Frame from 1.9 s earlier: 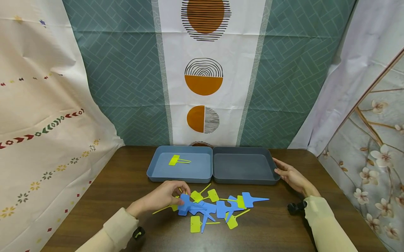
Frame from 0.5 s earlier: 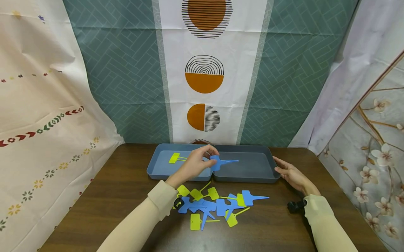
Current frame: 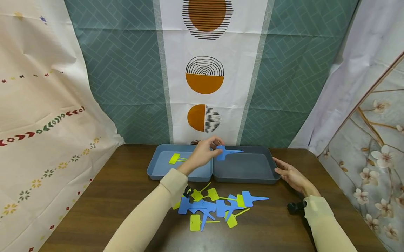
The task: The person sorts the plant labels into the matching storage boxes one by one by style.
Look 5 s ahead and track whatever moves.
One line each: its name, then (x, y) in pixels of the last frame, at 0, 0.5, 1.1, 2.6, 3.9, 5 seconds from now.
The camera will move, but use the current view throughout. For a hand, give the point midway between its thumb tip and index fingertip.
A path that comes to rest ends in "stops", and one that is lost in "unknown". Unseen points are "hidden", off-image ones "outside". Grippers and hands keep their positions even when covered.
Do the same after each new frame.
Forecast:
blue T-shaped plant label: (224, 153) (228, 144) (233, 144) (241, 152) (231, 163) (231, 163)
left hand: (222, 149) (226, 140) (232, 140) (241, 145) (232, 146) (194, 180)

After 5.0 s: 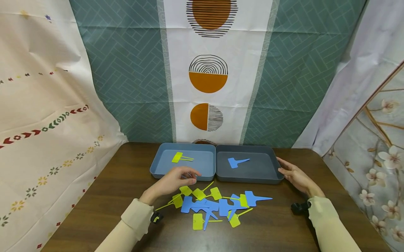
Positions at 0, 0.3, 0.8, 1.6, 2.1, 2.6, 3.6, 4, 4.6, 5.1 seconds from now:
blue T-shaped plant label: (189, 204) (189, 204) (189, 204) (189, 206) (195, 202) (196, 192) (200, 190) (207, 188) (221, 172) (231, 156)
left hand: (197, 179) (193, 187) (190, 202) (191, 204) (194, 197) (193, 189) (198, 188) (204, 185) (219, 170) (229, 153)

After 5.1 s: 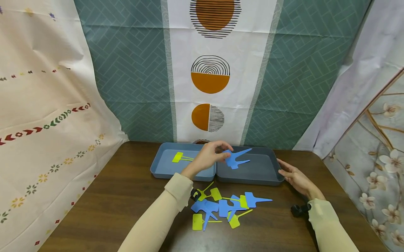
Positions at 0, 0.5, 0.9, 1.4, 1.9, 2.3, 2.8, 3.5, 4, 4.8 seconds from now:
blue T-shaped plant label: (232, 157) (237, 148) (239, 151) (241, 152) (241, 158) (241, 160) (240, 162) (234, 168) stops
left hand: (230, 154) (235, 143) (238, 144) (241, 145) (242, 150) (242, 153) (241, 155) (239, 153) (235, 150) (211, 168)

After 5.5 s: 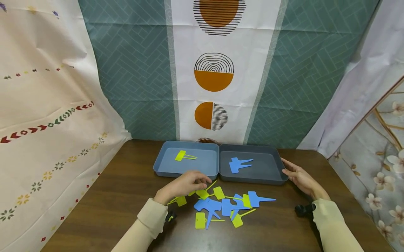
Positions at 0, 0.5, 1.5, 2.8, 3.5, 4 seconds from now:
yellow-green thin-stemmed plant label: (203, 193) (204, 192) (206, 195) (205, 178) (198, 171) (189, 154)
left hand: (207, 186) (207, 194) (209, 195) (207, 175) (199, 169) (190, 150)

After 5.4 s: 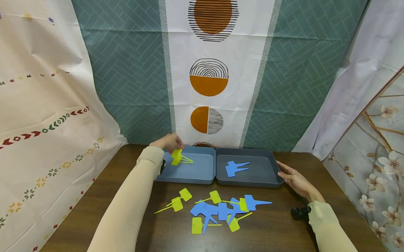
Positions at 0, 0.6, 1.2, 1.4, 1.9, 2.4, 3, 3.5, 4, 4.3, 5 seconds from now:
yellow-green thin-stemmed plant label: (178, 155) (177, 160) (176, 163) stops
left hand: (179, 149) (178, 154) (175, 152) (176, 152) (179, 150) (185, 157) (186, 176) (188, 190) (189, 196) stops

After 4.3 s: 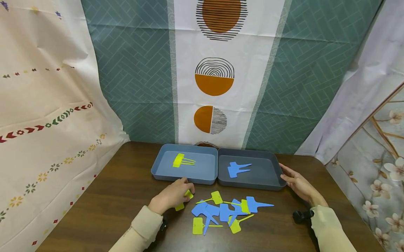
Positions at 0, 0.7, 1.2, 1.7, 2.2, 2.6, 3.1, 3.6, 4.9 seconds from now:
yellow-green thin-stemmed plant label: (188, 195) (189, 195) (188, 195) (188, 196) (186, 193) (186, 191) (189, 188) (189, 185) (188, 152)
left hand: (189, 199) (189, 198) (189, 199) (189, 199) (188, 191) (185, 191) (189, 186) (190, 184) (190, 149)

